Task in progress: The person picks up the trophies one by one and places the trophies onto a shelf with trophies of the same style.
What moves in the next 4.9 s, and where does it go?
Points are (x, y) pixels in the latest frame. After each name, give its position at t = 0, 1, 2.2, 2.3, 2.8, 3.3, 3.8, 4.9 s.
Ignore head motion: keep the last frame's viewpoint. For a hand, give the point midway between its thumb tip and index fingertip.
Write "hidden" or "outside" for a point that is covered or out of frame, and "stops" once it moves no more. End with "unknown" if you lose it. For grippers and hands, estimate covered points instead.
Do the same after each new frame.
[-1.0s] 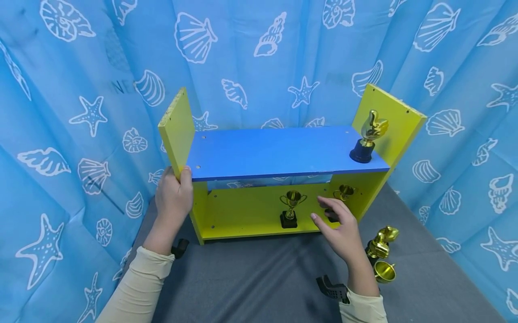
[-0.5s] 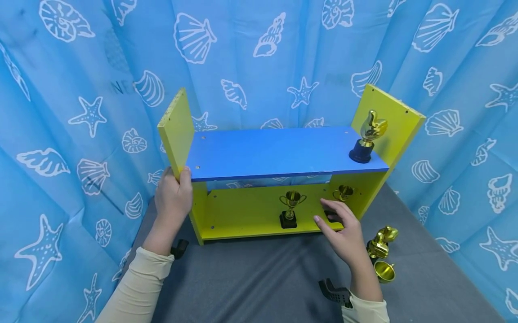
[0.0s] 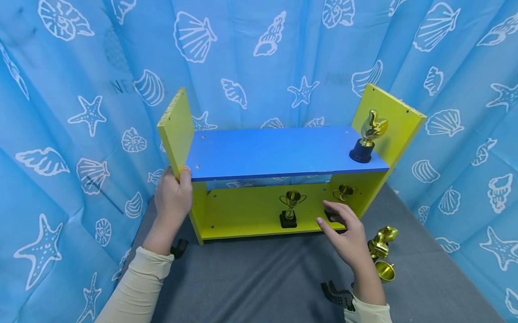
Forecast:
right hand: (326, 211) (330, 214) (334, 218) (335, 218) (337, 219) (340, 221) (346, 224) (358, 233)

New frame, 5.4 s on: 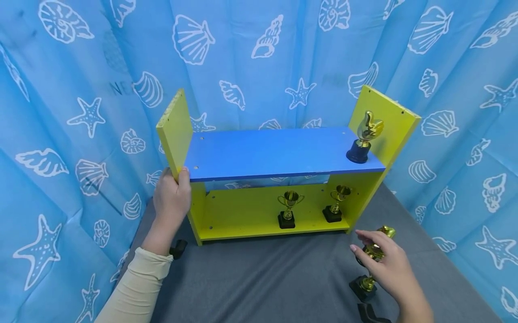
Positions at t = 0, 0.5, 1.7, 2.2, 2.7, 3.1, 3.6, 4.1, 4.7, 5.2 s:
gold cup trophy with black square base: (371, 280) (371, 280) (371, 280) (371, 280) (371, 280) (370, 278) (368, 277) (363, 272) (356, 268) (352, 265)
right hand: (358, 239) (362, 243) (373, 256) (375, 262) (378, 268) (378, 268) (376, 265) (371, 261) (364, 256) (357, 252)

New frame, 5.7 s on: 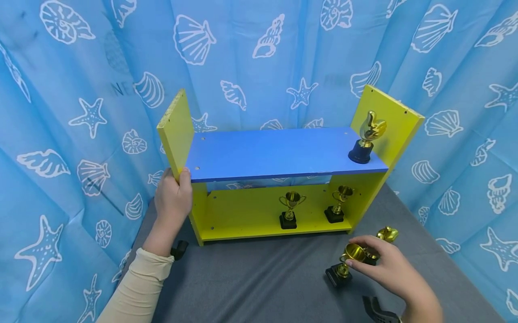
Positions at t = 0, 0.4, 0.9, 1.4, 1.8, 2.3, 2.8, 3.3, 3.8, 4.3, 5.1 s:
gold cup trophy with black square base: (346, 264) (338, 260) (331, 257) (328, 253) (326, 250) (323, 248) (321, 247) (319, 246) (315, 245) (314, 242) (310, 243)
right hand: (351, 250) (343, 247) (336, 244) (332, 241) (331, 238) (328, 236) (327, 235) (323, 233) (320, 232) (319, 230) (314, 231)

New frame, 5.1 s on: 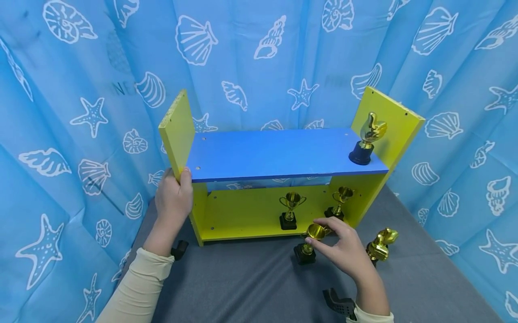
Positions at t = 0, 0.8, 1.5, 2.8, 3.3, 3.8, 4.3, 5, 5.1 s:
gold cup trophy with black square base: (310, 243) (307, 244) (303, 246) (298, 245) (297, 241) (295, 241) (292, 239) (286, 239) (285, 239)
right hand: (314, 231) (311, 233) (307, 234) (301, 233) (301, 230) (299, 229) (296, 227) (289, 228) (288, 228)

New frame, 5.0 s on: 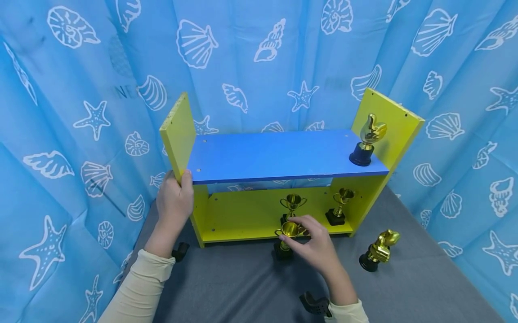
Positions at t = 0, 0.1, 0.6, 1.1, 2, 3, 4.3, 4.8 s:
gold cup trophy with black square base: (287, 240) (286, 241) (283, 239) (281, 238) (280, 234) (277, 232) (275, 229) (276, 227)
right hand: (290, 229) (289, 229) (286, 229) (285, 228) (284, 225) (279, 223) stops

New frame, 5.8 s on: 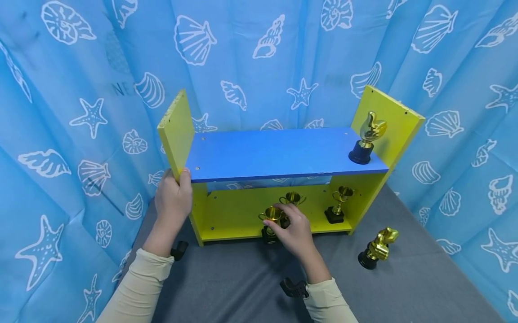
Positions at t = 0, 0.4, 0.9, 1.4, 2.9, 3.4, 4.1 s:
gold cup trophy with black square base: (271, 223) (270, 223) (268, 223) (265, 222) (258, 220) (255, 219) (252, 218)
right hand: (273, 215) (272, 214) (270, 214) (267, 213) (258, 209) (256, 209) (253, 207)

